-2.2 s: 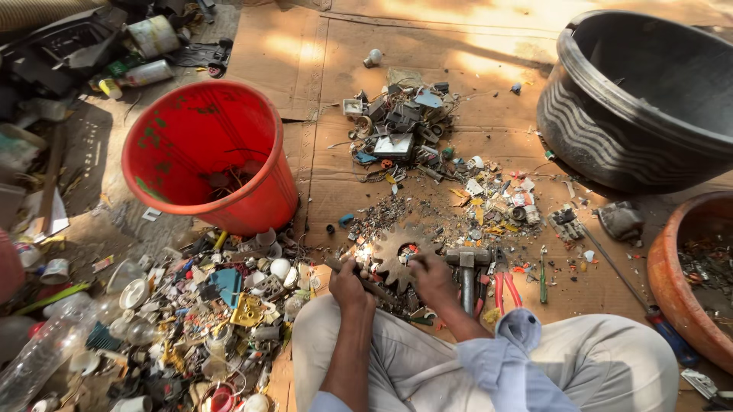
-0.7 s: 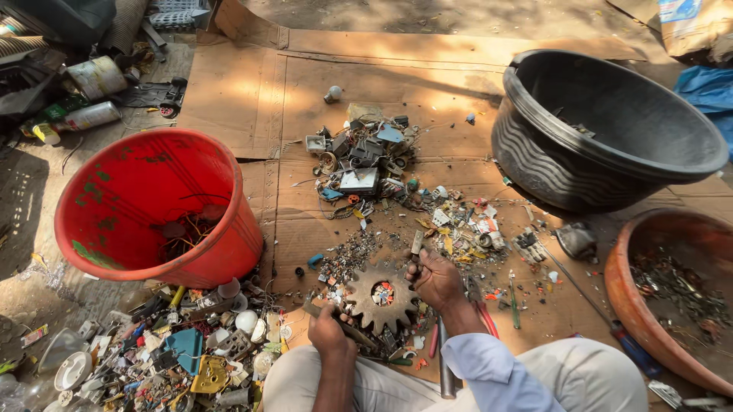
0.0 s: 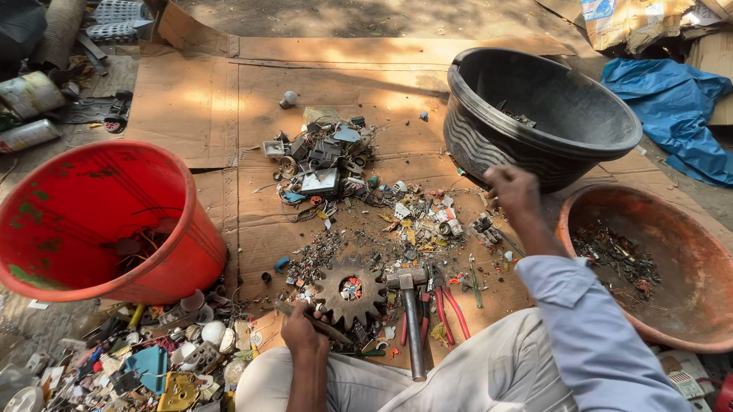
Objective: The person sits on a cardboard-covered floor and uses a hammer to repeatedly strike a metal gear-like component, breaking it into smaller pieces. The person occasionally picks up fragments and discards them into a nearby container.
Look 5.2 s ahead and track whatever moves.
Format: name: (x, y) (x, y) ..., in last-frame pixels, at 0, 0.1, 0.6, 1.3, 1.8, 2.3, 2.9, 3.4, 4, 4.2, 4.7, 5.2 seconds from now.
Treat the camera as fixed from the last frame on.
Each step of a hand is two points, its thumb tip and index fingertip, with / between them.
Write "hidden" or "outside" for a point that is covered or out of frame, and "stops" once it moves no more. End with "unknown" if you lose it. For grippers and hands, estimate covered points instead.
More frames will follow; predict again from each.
flat metal chisel: (315, 323) (318, 314) (335, 317) (331, 319) (327, 322) (345, 325) (287, 327) (321, 318) (349, 314) (317, 337) stops
short metal strip: (490, 174) (584, 75) hidden hidden hidden hidden hidden hidden hidden hidden hidden hidden
small grey scrap part: hidden hidden (445, 213) (410, 242) (379, 281) (364, 306) hidden hidden hidden hidden hidden hidden
white and orange bulb socket: hidden hidden hidden hidden hidden hidden hidden hidden hidden (455, 222) (463, 236) (375, 290)
left hand: (303, 300)/(300, 299) (309, 297)/(305, 290) (338, 300)/(336, 294) (332, 298)/(331, 294) (322, 301)/(318, 299) (359, 306)/(356, 300) (258, 313)/(270, 311) (328, 309)/(325, 305) (362, 323)/(349, 315) (387, 334)/(383, 316) (399, 339)/(392, 329) (376, 304)/(370, 280)
right hand: (489, 173)/(489, 171) (453, 209)/(454, 202) (446, 225)/(443, 215) (410, 252)/(407, 239) (390, 276)/(382, 285) (369, 299)/(367, 314) (374, 299)/(371, 308) (430, 294)/(428, 281) (464, 230)/(460, 219) (456, 237)/(452, 226) (464, 236)/(458, 218) (378, 306)/(378, 279)

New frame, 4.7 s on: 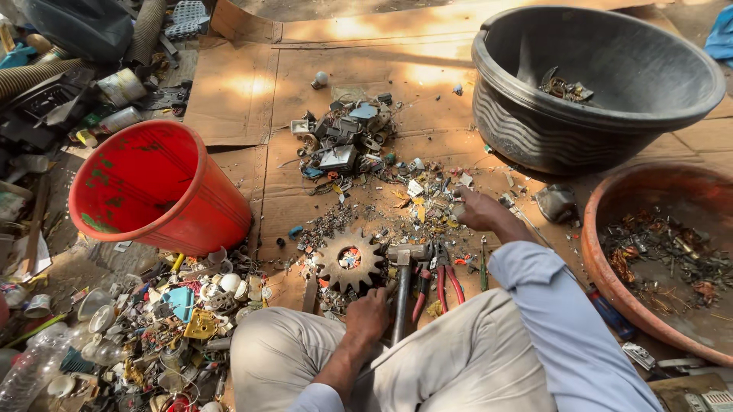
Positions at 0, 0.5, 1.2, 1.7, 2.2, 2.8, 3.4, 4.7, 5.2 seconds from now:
steel hammer: (403, 286) (403, 286) (404, 276) (348, 261) (365, 247) (341, 262) (384, 275) (374, 287) (365, 252)
white and orange bulb socket: (458, 211) (356, 254) (330, 257) (329, 254) (331, 251) (324, 254) (327, 254) (339, 257) (333, 256)
left hand: (387, 304)/(381, 294) (357, 267)/(354, 244) (333, 263)/(323, 249) (332, 260)/(325, 250) (332, 264)/(323, 252) (334, 265)/(327, 252) stops
right hand: (457, 210)/(456, 193) (355, 268)/(361, 244) (394, 268)/(396, 273) (344, 275)/(355, 255) (364, 263)/(370, 262) (346, 268)/(355, 259) (371, 281)/(385, 283) (367, 262)/(366, 244) (367, 269)/(373, 261)

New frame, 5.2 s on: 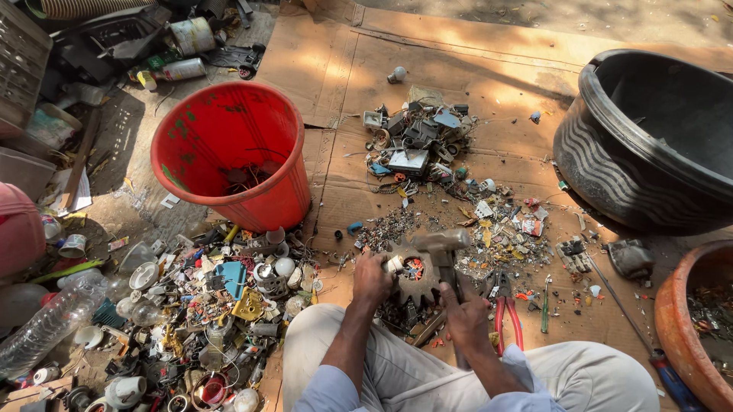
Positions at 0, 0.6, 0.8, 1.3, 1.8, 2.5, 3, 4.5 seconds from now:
steel hammer: (447, 272) (444, 285) (439, 278) (461, 287) (442, 313) stops
white and orange bulb socket: (394, 264) (395, 266) (390, 276) (390, 261) (402, 265) (418, 271) (410, 267) (377, 255)
left hand: (392, 275)/(389, 256) (391, 275)/(389, 260) (390, 276)/(388, 260) (389, 272)/(389, 255) (301, 259)/(274, 247) (421, 276)/(419, 263) (396, 261)/(403, 264) (365, 247)/(376, 248)
right hand: (443, 290)/(445, 282) (435, 297)/(449, 273) (432, 283)/(445, 265) (454, 277)/(452, 279) (435, 283)/(442, 262) (432, 272)/(420, 259) (437, 266)/(420, 268) (487, 272)/(485, 271)

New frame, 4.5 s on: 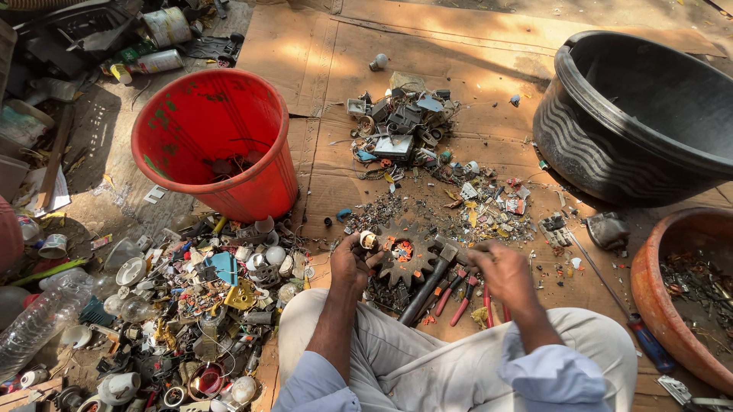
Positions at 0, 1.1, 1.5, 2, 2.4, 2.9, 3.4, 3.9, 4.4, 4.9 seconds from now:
steel hammer: (431, 283) (431, 283) (431, 283) (431, 283) (431, 283) (431, 283) (431, 283) (436, 282) (450, 272) (404, 258)
white and orange bulb socket: (366, 241) (404, 251) (405, 250) (377, 245) (373, 255) (381, 254) (388, 252) (382, 255) stops
left hand: (354, 234)/(365, 235) (406, 254)/(404, 244) (403, 251)/(407, 244) (377, 244)/(377, 243) (361, 246)/(372, 248) (314, 239)/(292, 227) (384, 255)/(382, 251) (388, 261)/(371, 250) (382, 260)/(372, 247) (384, 258)/(377, 254)
right hand: (473, 251)/(472, 250) (411, 260)/(417, 254) (410, 261)/(416, 254) (426, 252)/(421, 244) (421, 255)/(421, 249) (419, 254)/(419, 248) (424, 269)/(430, 264) (415, 289)/(438, 284) (446, 264)/(442, 268) (411, 282)/(420, 253)

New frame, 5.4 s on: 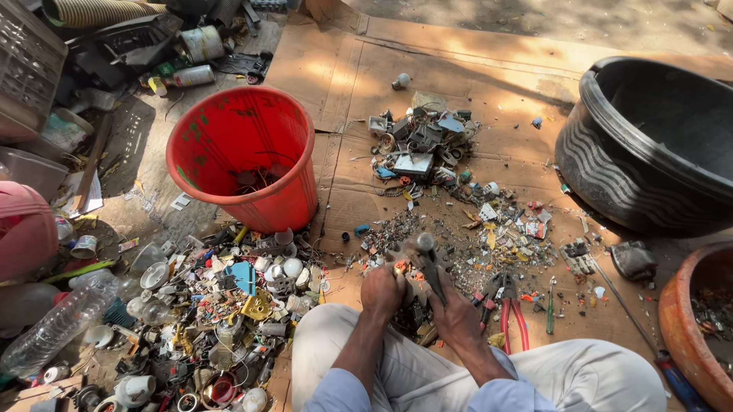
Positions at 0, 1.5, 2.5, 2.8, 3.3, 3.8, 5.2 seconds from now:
steel hammer: (432, 269) (451, 285) stops
white and orange bulb socket: (400, 269) (429, 274) (422, 266) (401, 253) (431, 275) (434, 274) (422, 276)
left hand: (400, 271)/(394, 269) (424, 287)/(418, 266) (411, 265)/(415, 269) (390, 255)/(396, 259) (424, 270)/(430, 278) (432, 284)/(430, 270) (422, 283)/(421, 269)
right hand: (430, 293)/(442, 262) (452, 270)/(432, 269) (450, 270)/(429, 271) (439, 282)/(431, 267) (444, 266)/(429, 271) (447, 268)/(434, 269) (434, 281)/(428, 277)

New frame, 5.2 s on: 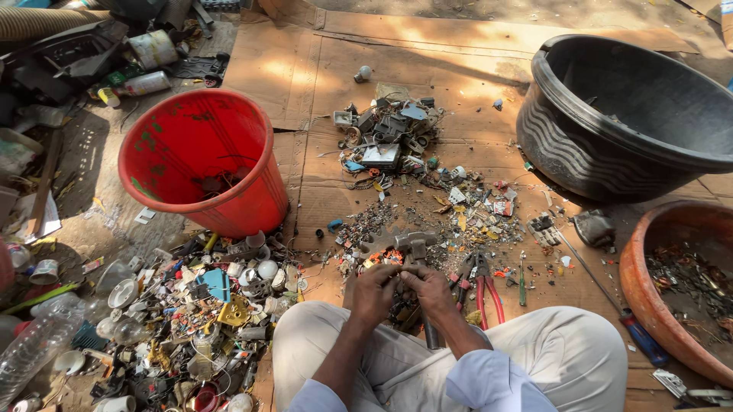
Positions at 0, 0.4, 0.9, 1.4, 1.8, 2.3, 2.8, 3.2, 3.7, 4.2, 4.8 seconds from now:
steel hammer: (421, 272) (422, 284) (428, 277) (413, 266) (415, 267) (413, 268) (409, 268) (408, 270) (402, 271) (401, 272) (430, 276)
white and orange bulb socket: (395, 270) (388, 270) (378, 264) (368, 261) (368, 261) (368, 261) (368, 261) (368, 261) (368, 261) (368, 261) hidden
left hand: (395, 276)/(393, 263) (392, 279)/(392, 273) (381, 282)/(388, 279) (329, 251)/(327, 246) (334, 244)/(331, 241) (335, 244)/(333, 241) (334, 246)/(333, 242) (335, 248)/(334, 244) (337, 247)/(336, 244) (339, 249)/(339, 245) (385, 275)/(391, 272)
right hand: (407, 273)/(401, 270) (417, 266)/(417, 262) (420, 270)/(421, 273) (417, 282)/(421, 274) (411, 282)/(424, 272) (413, 286)/(424, 272) (412, 287)/(420, 272) (413, 284)/(425, 278) (407, 285)/(422, 280) (406, 285)/(421, 277) (422, 268)/(432, 288)

